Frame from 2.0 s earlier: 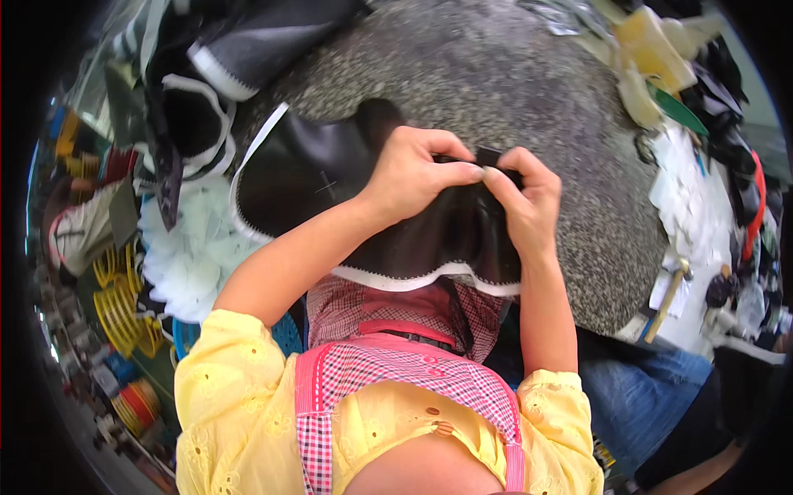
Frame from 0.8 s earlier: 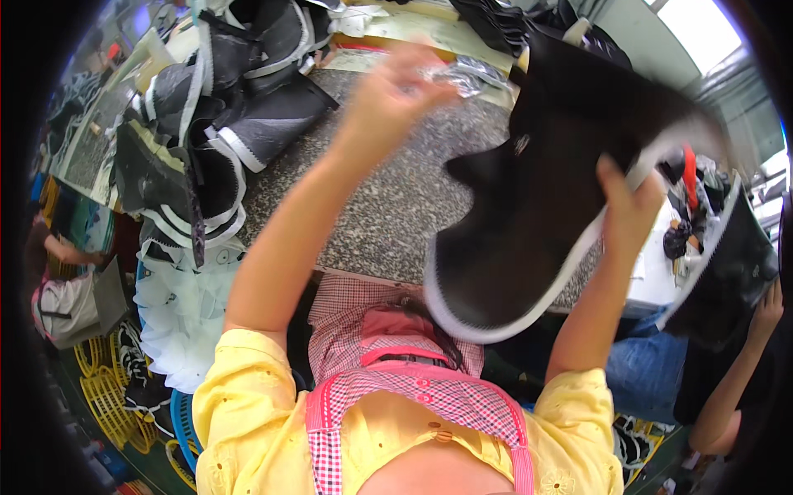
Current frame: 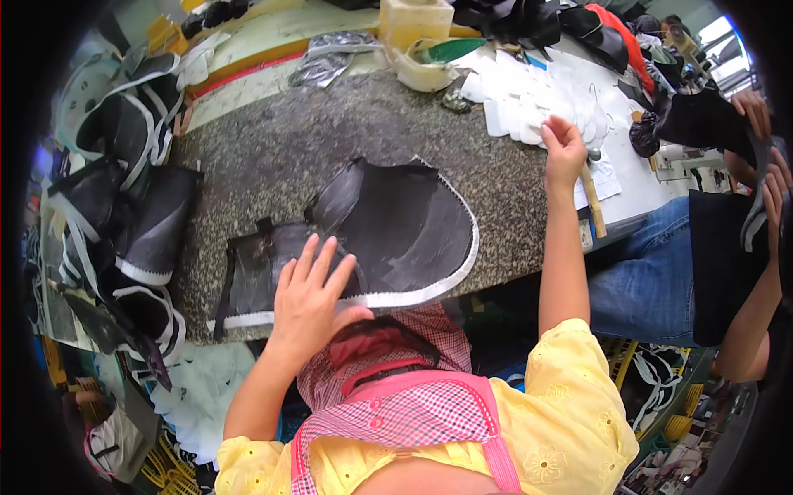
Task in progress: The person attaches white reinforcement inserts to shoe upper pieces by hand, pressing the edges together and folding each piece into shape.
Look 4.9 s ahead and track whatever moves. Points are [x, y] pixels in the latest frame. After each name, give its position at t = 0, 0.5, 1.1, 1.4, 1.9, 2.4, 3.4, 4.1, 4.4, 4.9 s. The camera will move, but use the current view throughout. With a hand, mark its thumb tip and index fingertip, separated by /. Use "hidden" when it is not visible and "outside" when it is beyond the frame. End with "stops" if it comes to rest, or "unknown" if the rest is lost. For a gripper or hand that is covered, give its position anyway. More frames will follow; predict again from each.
black shoe upper with white edging: [353, 247] [355, 240] [355, 241] [355, 239] [340, 252] [323, 239] stops
white notched heel insert: hidden hidden hidden hidden [572, 12] [279, 268] [295, 274] [256, 229] [291, 276] [287, 281]
white curved heel insert: hidden hidden hidden hidden [566, 8] [228, 271] [326, 250] [523, 105] hidden hidden
left hand: [365, 315]/[351, 262] [402, 296]/[398, 255] [414, 295]/[415, 260] [411, 288]/[412, 254] [404, 284]/[399, 242] [217, 276]/[237, 257] [301, 293]/[290, 259] [216, 234]/[222, 212] [236, 312]/[245, 299] [257, 295]/[258, 284]
right hand: [541, 127]/[546, 120] [555, 130]/[558, 112] [554, 125]/[560, 121] [554, 117]/[558, 115] [608, 29]/[605, 33] [368, 255]/[368, 237] [325, 294]/[317, 297] [525, 117]/[533, 103] [397, 231]/[336, 230] [315, 273]/[337, 269]

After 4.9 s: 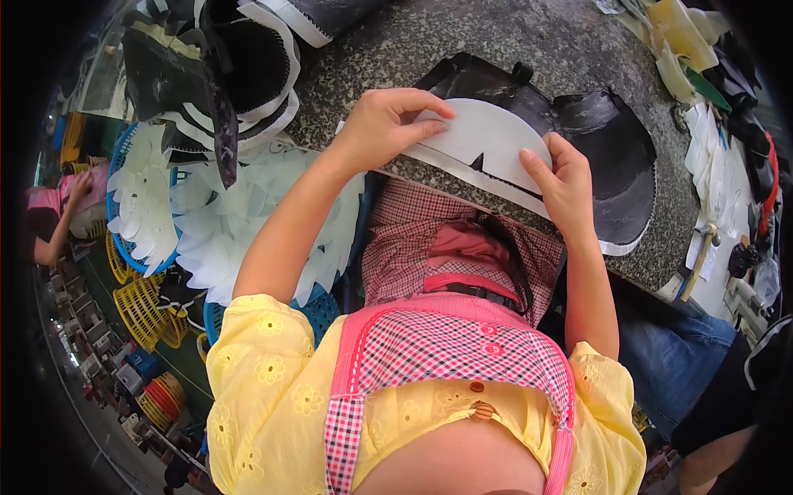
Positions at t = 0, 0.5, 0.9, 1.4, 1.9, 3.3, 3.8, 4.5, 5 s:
black shoe upper with white edging: [551, 130] [551, 130] [534, 127] [532, 165] [537, 243] [530, 214] [521, 214] [522, 201] [531, 211]
white notched heel insert: [483, 139] [481, 143] [482, 141] [478, 183] hidden hidden hidden hidden hidden
left hand: [435, 129]/[444, 118] [440, 168]/[447, 128] [431, 208]/[468, 131] [432, 203]/[461, 169] [483, 251]/[475, 220] [552, 217]/[556, 134] [535, 210]/[545, 148] [533, 227]/[530, 151] [536, 199]/[539, 164]
right hand: [519, 153]/[539, 165] [512, 158]/[536, 158] [513, 156]/[536, 148] [482, 255]/[508, 174] [534, 250]/[541, 240] [562, 209]/[559, 178] [578, 163]/[542, 157] [544, 217]/[541, 188] [575, 219]/[553, 190]

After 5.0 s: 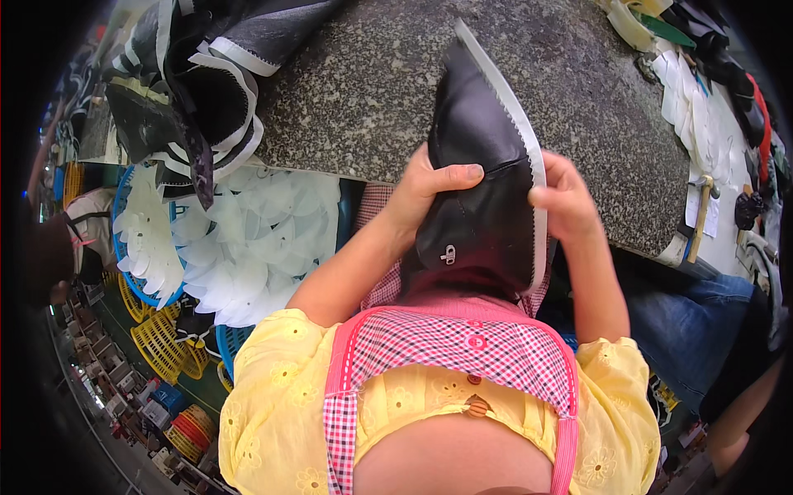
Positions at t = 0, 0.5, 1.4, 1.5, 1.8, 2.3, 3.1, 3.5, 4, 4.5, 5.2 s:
black shoe upper with white edging: [483, 186] [483, 183] [474, 182] [474, 180] [477, 175] [476, 172] [577, 174] [483, 105] [451, 90] stops
white notched heel insert: hidden hidden hidden hidden hidden hidden hidden [391, 79] [361, 83] stops
translucent white toe insert: hidden hidden hidden hidden hidden hidden hidden hidden [329, 236] [340, 260] [337, 250]
left hand: [482, 171]/[488, 138] [468, 196]/[492, 132] [465, 148]/[474, 127] [465, 146]/[474, 126] [459, 134]/[490, 129] [449, 131]/[484, 129] [564, 103]/[488, 66] [375, 104]/[400, 91] [340, 261]/[329, 241] [337, 271]/[337, 256] [207, 233]/[209, 236]
right hand: [532, 185]/[508, 161] [521, 180]/[497, 166] [490, 162]/[512, 77] [491, 162]/[512, 79] [500, 149]/[500, 85] [522, 123]/[507, 89] [651, 154]/[652, 118] [494, 165]/[476, 125] [370, 262]/[348, 249] [351, 247]/[336, 249] [347, 255]/[329, 252]

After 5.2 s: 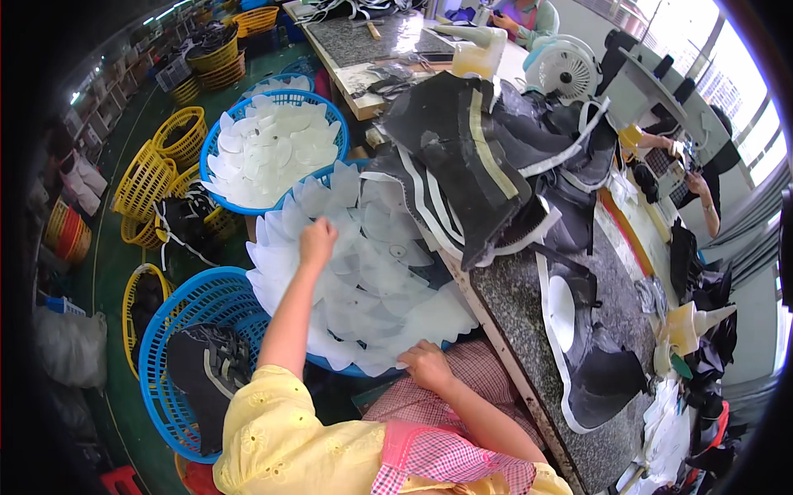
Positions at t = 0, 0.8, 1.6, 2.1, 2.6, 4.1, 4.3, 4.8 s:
translucent white toe insert: [403, 359] [591, 460] [581, 413] [578, 410] [579, 413] [603, 398] stops
left hand: [336, 231]/[332, 233] [565, 445]/[580, 424] [564, 407]/[570, 399] [560, 405]/[565, 397] [526, 432]/[563, 402] [550, 309]/[589, 298] [436, 190]/[455, 158] [428, 230]/[445, 194]
right hand: [406, 370]/[398, 355] [607, 460]/[607, 458] [593, 405]/[595, 404] [586, 402]/[591, 402] [569, 428]/[592, 403] [580, 462]/[595, 449] [642, 453]/[638, 448] [574, 376]/[591, 339]

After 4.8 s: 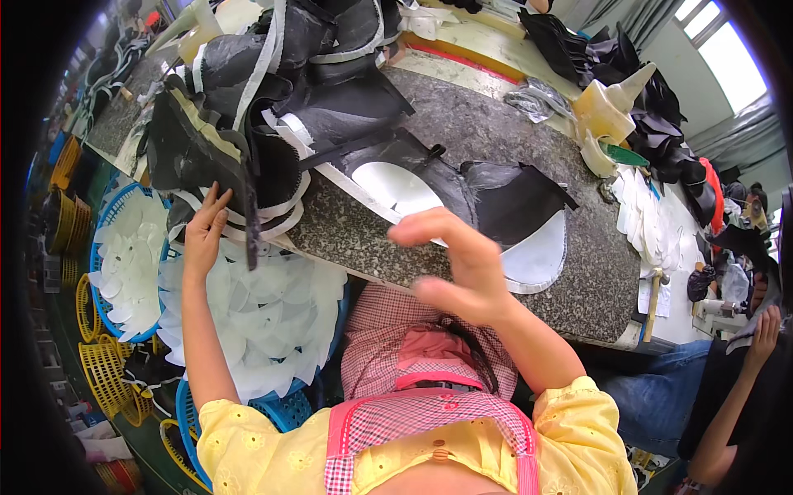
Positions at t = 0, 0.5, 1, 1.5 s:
black shoe upper with white edging: [458, 198] [458, 198] [458, 198] [480, 178]
white notched heel insert: [396, 189] [396, 189] [396, 189] [415, 186]
translucent white toe insert: [535, 257] [535, 257] [535, 257] [573, 238]
black shoe upper with beige strip: [198, 148] [208, 144] [116, 166] [211, 12]
left hand: [237, 228]/[225, 185] [251, 212]/[232, 167] [118, 199]/[127, 201] [279, 115]/[254, 98]
right hand: [428, 300]/[415, 239] outside [686, 397]/[643, 424] [470, 202]/[463, 181]

